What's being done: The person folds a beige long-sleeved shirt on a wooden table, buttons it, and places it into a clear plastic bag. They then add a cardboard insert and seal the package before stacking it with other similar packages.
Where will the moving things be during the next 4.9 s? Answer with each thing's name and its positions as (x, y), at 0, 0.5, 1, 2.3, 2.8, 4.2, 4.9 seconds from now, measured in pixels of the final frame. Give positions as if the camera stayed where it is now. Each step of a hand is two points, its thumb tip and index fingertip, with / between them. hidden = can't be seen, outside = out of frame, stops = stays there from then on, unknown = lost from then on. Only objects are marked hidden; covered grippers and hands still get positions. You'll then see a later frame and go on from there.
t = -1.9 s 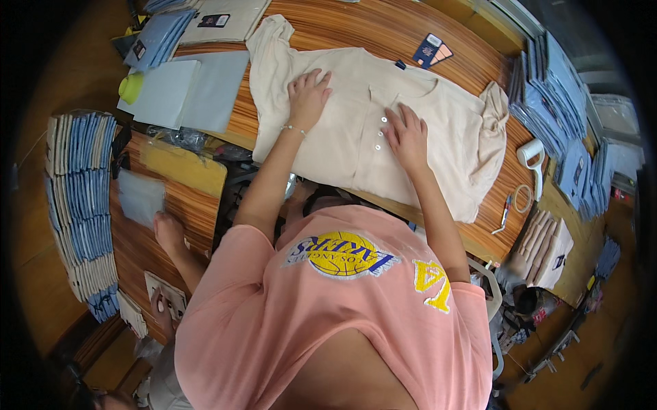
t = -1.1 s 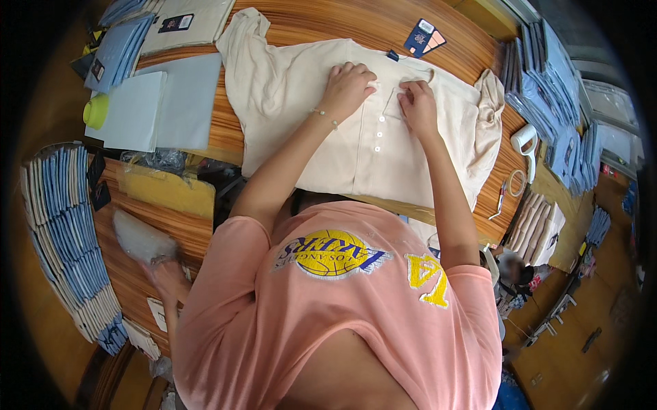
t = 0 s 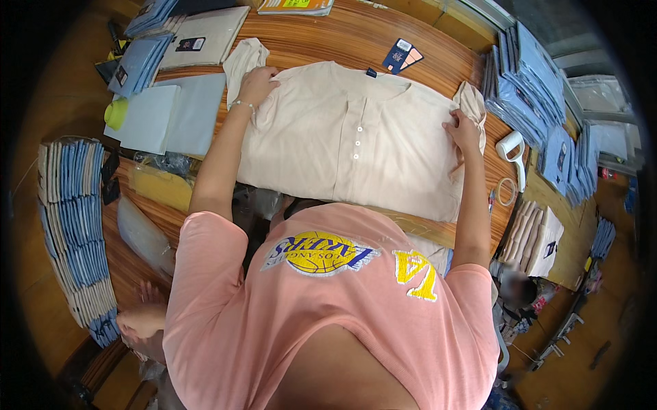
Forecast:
beige long-sleeved shirt: (351, 135) (362, 131) (432, 102) (366, 128) (359, 130) (358, 116) (358, 116)
thin paper insert sheet: hidden hidden hidden hidden hidden (157, 114) (330, 100)
left hand: (280, 78)/(277, 72) (261, 46)/(263, 46) outside (281, 152)/(269, 128) (277, 43)/(269, 42) (166, 134)/(163, 128) (253, 91)/(256, 86)
right hand: (449, 124)/(452, 117) (513, 147)/(514, 144) (592, 215)/(592, 211) (437, 197)/(455, 180) (443, 105)/(451, 91) (436, 169)/(440, 153) (375, 111)/(381, 101)

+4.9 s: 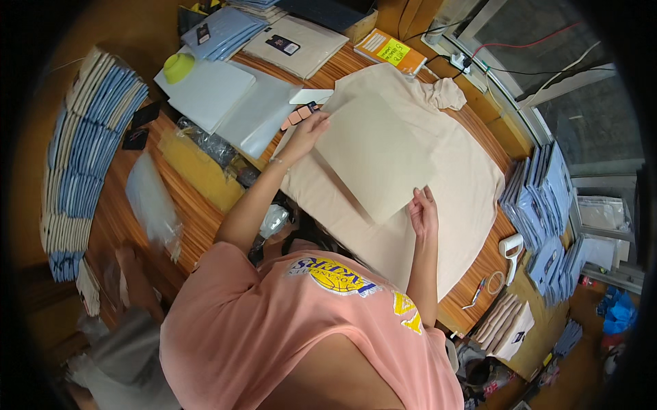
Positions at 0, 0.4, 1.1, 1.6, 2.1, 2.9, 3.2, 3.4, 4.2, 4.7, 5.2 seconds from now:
beige long-sleeved shirt: (421, 190) (421, 190) (421, 190) (421, 190) (387, 186) (411, 177) (411, 173) (419, 173) (402, 185) (388, 180) (378, 172)
thin paper insert sheet: (376, 156) (395, 160) (365, 150) (364, 146) (350, 149) (350, 149) hidden hidden hidden hidden hidden
left hand: (329, 123)/(331, 119) (325, 115)/(331, 102) (326, 168)/(335, 150) (324, 168)/(332, 150) (310, 202)/(324, 210) (367, 154)/(368, 134) (387, 159)/(396, 152) (389, 153)/(396, 147) (378, 167)/(386, 158) (340, 150)/(342, 132) (341, 142)/(342, 127)
right hand: (420, 185)/(424, 177) (423, 181)/(431, 175) (394, 168)/(410, 156) (396, 172)/(403, 163) (420, 315)/(422, 309) (479, 272)/(479, 265) (493, 263)/(488, 252) (486, 253)/(486, 243) (454, 250)/(469, 243) (365, 95)/(377, 96) (460, 85)/(459, 81)

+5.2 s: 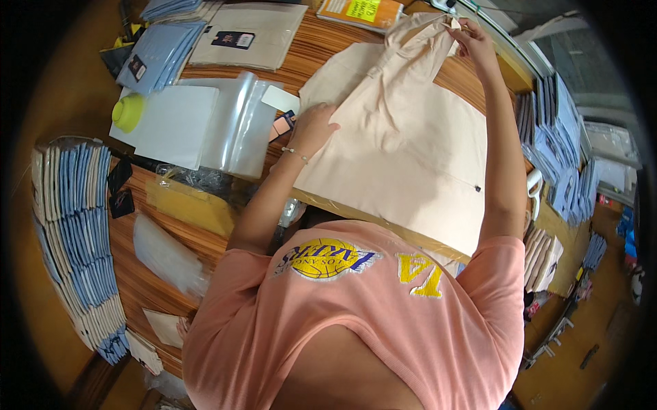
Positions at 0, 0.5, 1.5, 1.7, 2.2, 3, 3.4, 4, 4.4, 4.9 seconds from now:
beige long-sleeved shirt: (390, 149) (406, 159) (418, 161) (418, 184) (411, 185) (401, 184) (392, 178) (395, 182) (393, 183) (400, 184)
left hand: (341, 127)/(336, 109) (321, 146)/(330, 147) (362, 61)/(352, 53) (324, 140)/(318, 124) (376, 202)/(380, 192) (376, 209)/(381, 202) (378, 200)/(384, 186) (358, 153)/(348, 158) (319, 120)/(315, 120) (447, 220)/(460, 202)
right hand: (456, 35)/(454, 31) (461, 213)/(468, 203) (520, 177)/(522, 173) (503, 236)/(506, 232) (487, 242)/(487, 241) (422, 155)/(416, 142) (376, 119)/(373, 107) (478, 224)/(483, 217) (479, 202)/(482, 199) (479, 221)/(490, 219)

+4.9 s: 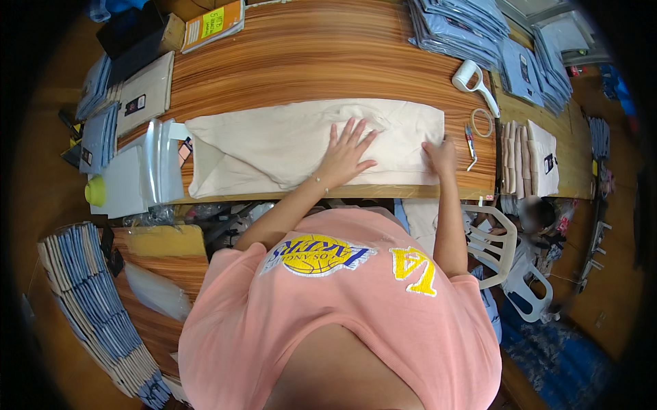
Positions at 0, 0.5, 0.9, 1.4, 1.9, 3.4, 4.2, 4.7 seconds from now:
beige long-sleeved shirt: (318, 147) (301, 144) (299, 144) (291, 146) (329, 146) (324, 143) (319, 139) (315, 140)
left hand: (369, 156)/(371, 131) (351, 132)/(351, 125) (384, 174)/(370, 139) (378, 181)/(367, 157) (265, 139)/(263, 134) (251, 136)/(256, 138) (348, 195)/(348, 184) (338, 205)/(338, 203)
right hand: (426, 146)/(442, 138) (391, 141)/(384, 125) (396, 135)/(387, 123) (384, 120)/(365, 123) (337, 94)/(332, 80) (319, 84)/(319, 85) (314, 84)/(313, 80) (313, 85)/(313, 76)

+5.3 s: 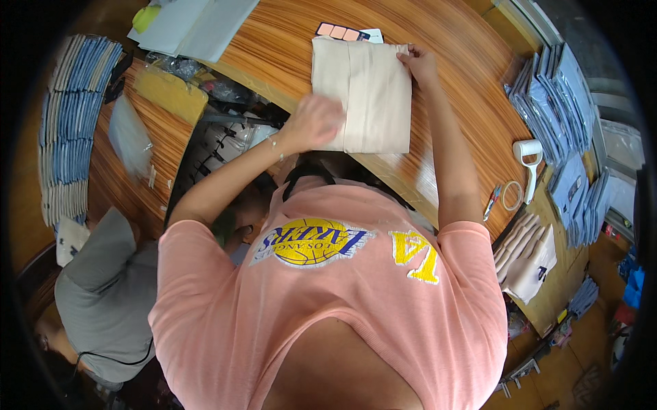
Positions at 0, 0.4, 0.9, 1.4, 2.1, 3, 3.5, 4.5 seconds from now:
beige long-sleeved shirt: (362, 95) (367, 98) (390, 73) (373, 99) stops
clear plastic bag: hidden hidden hidden hidden hidden (222, 20) (221, 21) outside
left hand: (332, 123)/(336, 111) (337, 46)/(334, 48) (315, 63)/(329, 57) (383, 57)/(391, 57) (395, 115)/(397, 98) (223, 25)/(217, 20) (227, 32)/(224, 35) outside/(370, 12)
right hand: (394, 54)/(401, 51) (400, 57)/(411, 56) (445, 130)/(452, 126) (435, 115)/(433, 107) (429, 114)/(430, 114) (407, 81)/(426, 69) (233, 39)/(237, 22) (416, 35)/(415, 40)

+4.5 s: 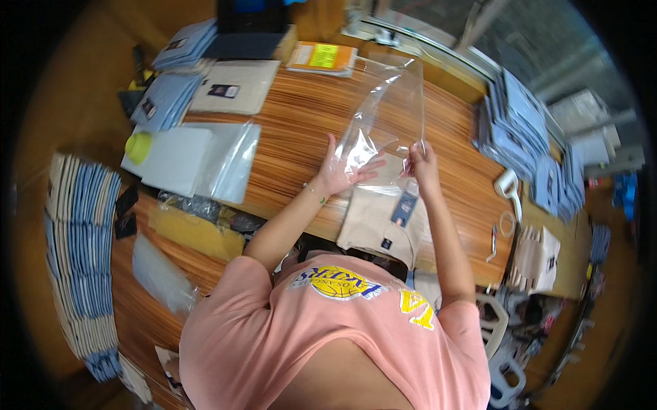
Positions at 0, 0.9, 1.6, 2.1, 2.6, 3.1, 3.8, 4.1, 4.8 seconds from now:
beige long-sleeved shirt: (382, 210) (382, 210) (382, 210) (382, 210) (382, 210) (385, 202) (392, 148) (412, 148) (407, 148)
clear plastic bag: (385, 118) (404, 128) (409, 133) (404, 155) (387, 196) (382, 204) (389, 158) (411, 152) (404, 160)
left hand: (339, 129)/(372, 136) (369, 146)/(367, 146) (368, 158)/(370, 151) (358, 185)/(361, 180) (337, 230)/(337, 224) (338, 234)/(333, 234) (372, 213)/(389, 175) (391, 182)/(401, 155) (402, 188)/(398, 177)
right hand: (410, 145)/(408, 148) (426, 168)/(425, 163) (432, 181)/(431, 177) (426, 210)/(427, 211) (410, 252)/(410, 254) (403, 261)/(405, 264) (409, 204)/(408, 197) (417, 196)/(413, 173) (411, 196)/(411, 184)

